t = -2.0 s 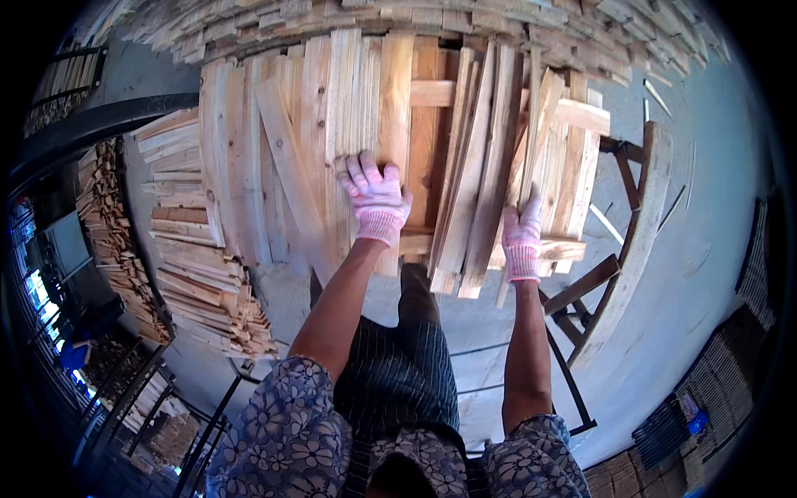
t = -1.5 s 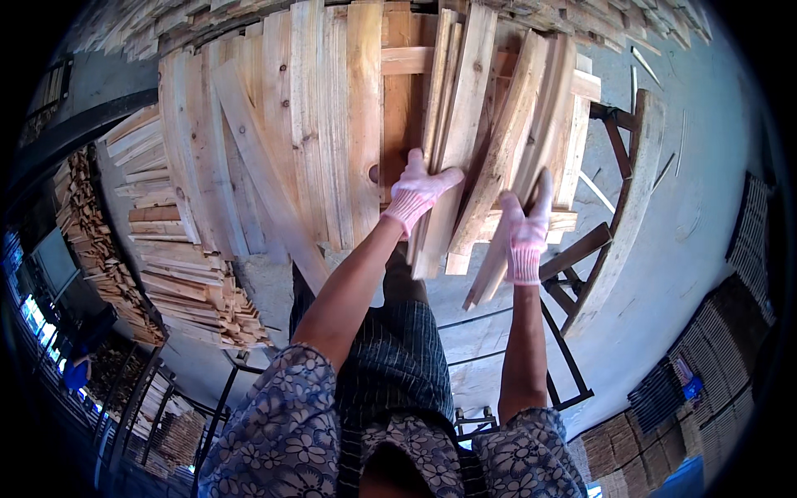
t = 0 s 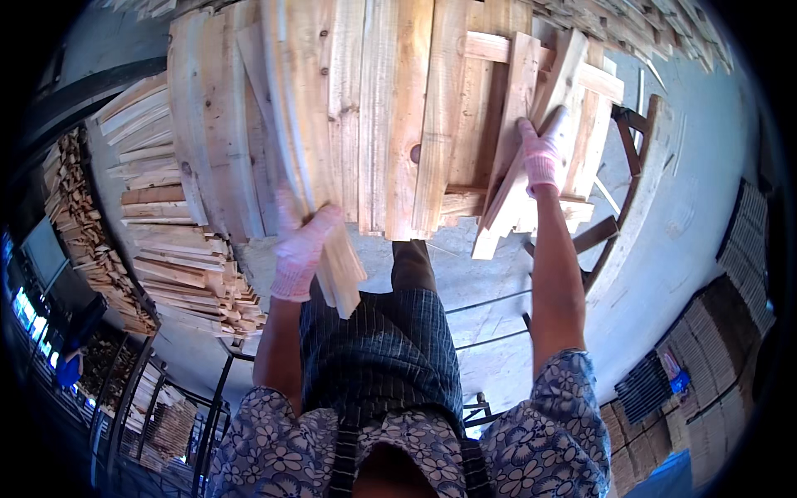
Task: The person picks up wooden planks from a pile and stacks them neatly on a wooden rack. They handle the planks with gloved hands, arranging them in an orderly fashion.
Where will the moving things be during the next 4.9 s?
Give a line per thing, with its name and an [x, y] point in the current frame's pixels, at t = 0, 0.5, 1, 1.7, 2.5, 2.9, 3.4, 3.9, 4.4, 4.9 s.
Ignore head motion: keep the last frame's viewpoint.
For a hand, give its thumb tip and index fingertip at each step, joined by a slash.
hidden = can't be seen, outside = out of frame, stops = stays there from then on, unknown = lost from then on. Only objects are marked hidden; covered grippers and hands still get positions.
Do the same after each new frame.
flat pale wooden plank: [281, 149] [281, 149] [281, 149] [276, 131] [270, 4] [275, 14] [267, 4] stops
small bunch of pale planks: [305, 137] [230, 154] [236, 157] [231, 251] [282, 239] [258, 238] [336, 225] [262, 228] [254, 192] [213, 213]
tan wooden planks: [533, 143] [476, 117] [516, 122] hidden hidden hidden hidden hidden hidden hidden
left hand: [329, 207]/[296, 173] [265, 184]/[225, 168] [267, 174]/[227, 166] [266, 266]/[260, 249] [319, 242]/[325, 232] [289, 223]/[294, 217] [387, 231]/[389, 223] [329, 249]/[326, 228] [258, 276]/[269, 270] [232, 273]/[248, 261]
right hand: [516, 116]/[557, 108] [458, 111]/[501, 89] [507, 114]/[521, 95] [292, 154]/[269, 114] [297, 8]/[258, 7] [275, 14]/[237, 10] [397, 131]/[383, 97] [350, 254]/[310, 234] [315, 211]/[289, 196] [208, 248]/[205, 211]

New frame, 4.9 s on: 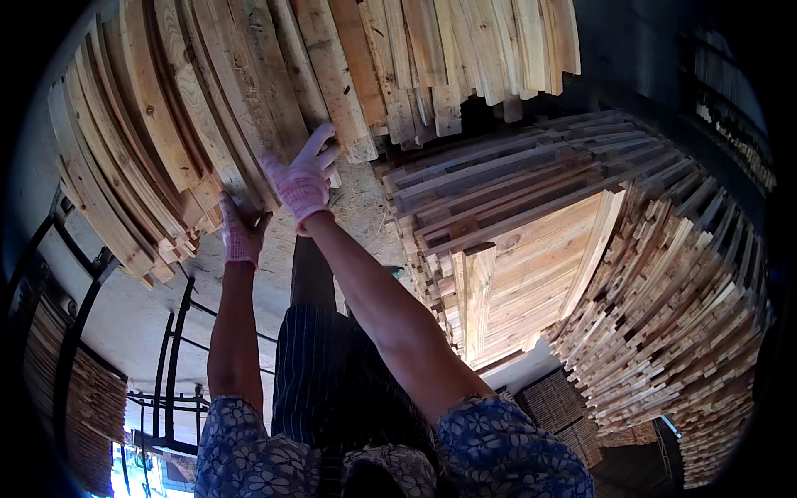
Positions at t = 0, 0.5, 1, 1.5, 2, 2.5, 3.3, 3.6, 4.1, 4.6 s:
bundle of long wooden planks: [237, 100] [241, 81] [188, 145] [257, 207] [545, 365] [523, 311] [518, 298] [524, 304] [523, 289] [525, 299]
left hand: [223, 192]/[242, 191] [267, 173]/[275, 170] [214, 287]/[265, 265] [232, 270]/[245, 243] [467, 404]/[450, 342] [486, 323]/[484, 280] [493, 273]/[498, 248] [487, 269]/[493, 245] [490, 271]/[499, 247] [494, 280]/[502, 255]
right hand: [272, 159]/[335, 128] [296, 143]/[328, 118] [281, 280]/[296, 234] [267, 268]/[308, 176] [472, 391]/[490, 352] [493, 314]/[503, 301] [497, 311]/[518, 313] [491, 345]/[513, 343] [492, 327]/[508, 329] [525, 319]/[535, 302]

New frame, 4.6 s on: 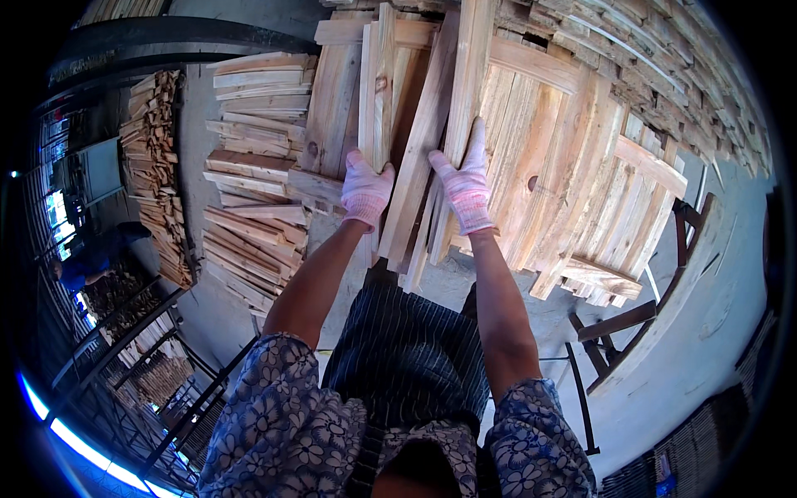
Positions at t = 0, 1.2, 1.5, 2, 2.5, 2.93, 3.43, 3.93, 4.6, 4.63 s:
bundle of long wooden planks: [423, 143] [417, 137] [426, 116] [402, 158] [422, 155] [397, 137] [606, 230] [645, 231] [634, 239] [639, 239]
left hand: [388, 166]/[352, 153] [625, 255]/[619, 217] [482, 184]/[458, 142] [415, 165]/[370, 136] [405, 155]/[379, 130] [365, 138]/[350, 131] [591, 234]/[573, 208] [601, 242]/[598, 203] [597, 263]/[599, 214] [599, 264]/[601, 216]
right hand: [436, 155]/[478, 124] [626, 213]/[653, 201] [618, 209]/[650, 200] [534, 185]/[566, 161] [429, 175]/[472, 141] [398, 157]/[432, 119] [593, 250]/[629, 230] [635, 229]/[658, 222] [645, 237]/[652, 223] [647, 237]/[653, 222]

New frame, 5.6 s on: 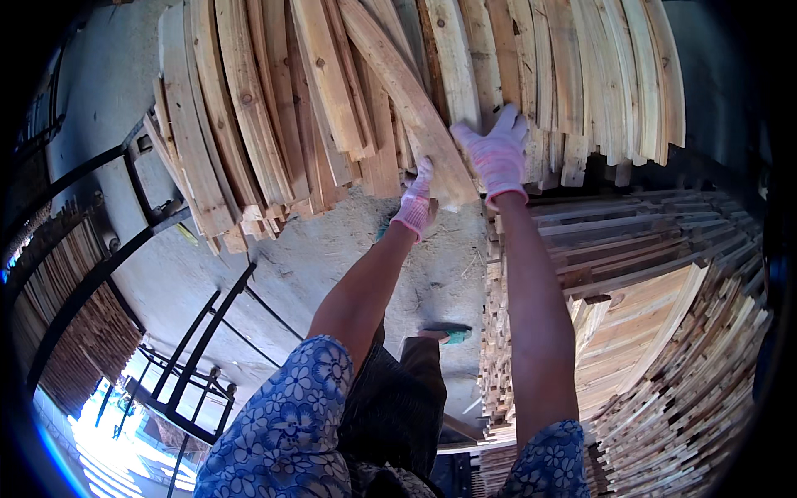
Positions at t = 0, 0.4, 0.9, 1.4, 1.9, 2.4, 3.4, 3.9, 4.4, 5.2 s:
bundle of mixed wide planks: [411, 93] [418, 92] [381, 81] [369, 98] [371, 230] [514, 402] [604, 414] [607, 357] [611, 348] [605, 370]
handful of light planks: hidden hidden hidden hidden hidden hidden [565, 472] [556, 459] [545, 442] [554, 454]
left hand: [422, 160]/[419, 164] [432, 182]/[425, 188] [327, 206]/[294, 195] [374, 169]/[318, 155] [359, 313]/[309, 252] [428, 471]/[356, 372] [544, 391]/[585, 364] [536, 371]/[583, 358] [536, 370]/[584, 356] [542, 391]/[577, 379]
right hand: [459, 125]/[514, 107] [448, 136]/[510, 117] [416, 141]/[419, 144] [418, 152]/[409, 142] [421, 252]/[394, 242] [503, 368]/[459, 325] [506, 435]/[525, 431] [504, 430]/[519, 427] [507, 419]/[514, 414] [536, 423]/[546, 423]

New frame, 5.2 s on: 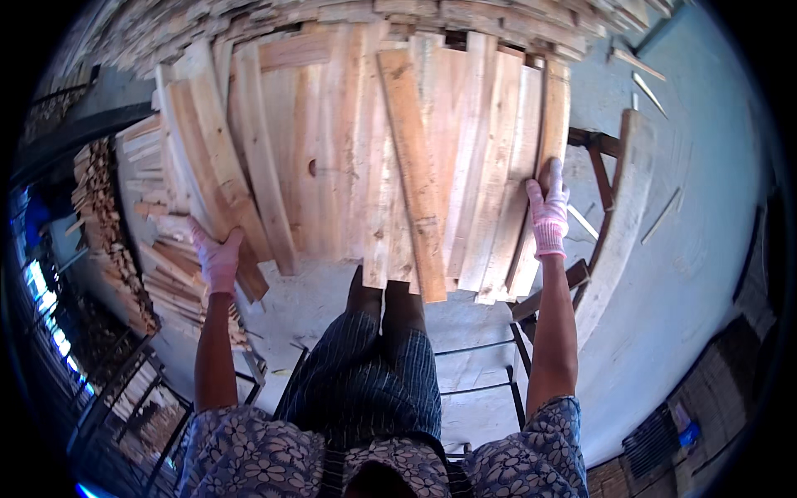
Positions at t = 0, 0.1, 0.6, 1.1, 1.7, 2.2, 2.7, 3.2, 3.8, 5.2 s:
bundle of mixed wide planks: [212, 168] [216, 167] [192, 172] [209, 165] [208, 166] [217, 160] [215, 162] [209, 188] stops
handful of light planks: [548, 174] [548, 169] [496, 194] stops
orange-brown wooden plank: [413, 174] [413, 174] [392, 178] [392, 158] [411, 134] [420, 67] [431, 77] stops
pinkish wooden plank: hidden hidden hidden hidden hidden hidden hidden [343, 233] [407, 253] [396, 253]
pair of thin pale planks: hidden hidden hidden hidden hidden hidden hidden [307, 231] [258, 175] [410, 292]
left hand: [238, 231]/[193, 219] [241, 226]/[194, 214] [214, 227]/[174, 203] [223, 218]/[191, 195] [211, 198]/[200, 190] [237, 204]/[206, 202] [235, 208]/[199, 189] [342, 282]/[307, 246] [269, 149]/[235, 123] [421, 297]/[431, 287]
right hand: [531, 183]/[557, 160] [533, 187]/[558, 166] [419, 192]/[438, 159] [461, 193]/[443, 151] [466, 173]/[452, 132] [468, 82]/[420, 69] [473, 90]/[432, 77] [368, 246]/[379, 192] [430, 251]/[396, 235] [487, 239]/[489, 199]

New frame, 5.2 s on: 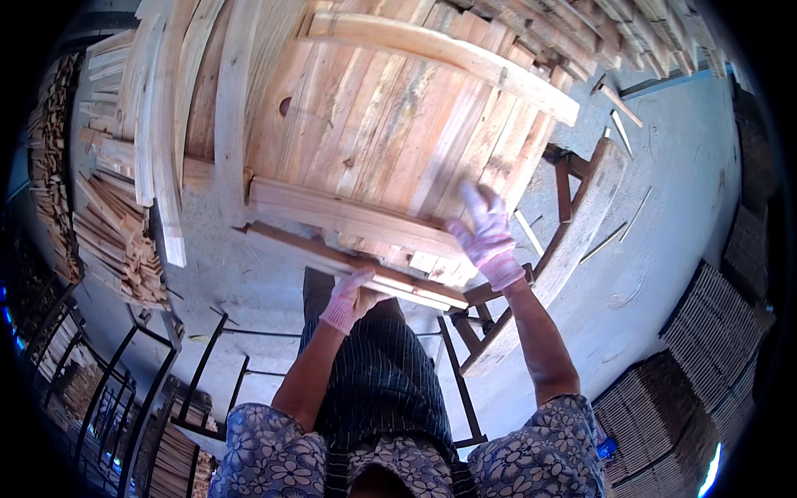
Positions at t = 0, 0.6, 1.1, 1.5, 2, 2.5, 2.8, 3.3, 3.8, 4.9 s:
bundle of mixed wide planks: [168, 112] [168, 112] [168, 112] [175, 84] [210, 71] [210, 71] [206, 72] [206, 78] [237, 63] [213, 79]
pair of thin pale planks: [355, 265] [383, 266] [138, 258] [113, 78] [128, 94] [127, 80] [119, 78] stops
left hand: [367, 272]/[377, 263] [410, 272]/[419, 266] [171, 282]/[177, 258] [130, 93]/[117, 69] [145, 102]/[143, 76] [148, 87]/[141, 60] [178, 81]/[167, 66] [173, 86]/[157, 58] [201, 80]/[191, 53] [160, 98]/[156, 77]
right hand: [452, 222]/[466, 181] [528, 162]/[553, 155] [352, 164]/[351, 127] [183, 85]/[198, 40] [165, 158]/[167, 144] [139, 160]/[137, 138] [202, 89]/[248, 60] [201, 117]/[233, 61] [311, 108]/[344, 69] [237, 76]/[270, 47]

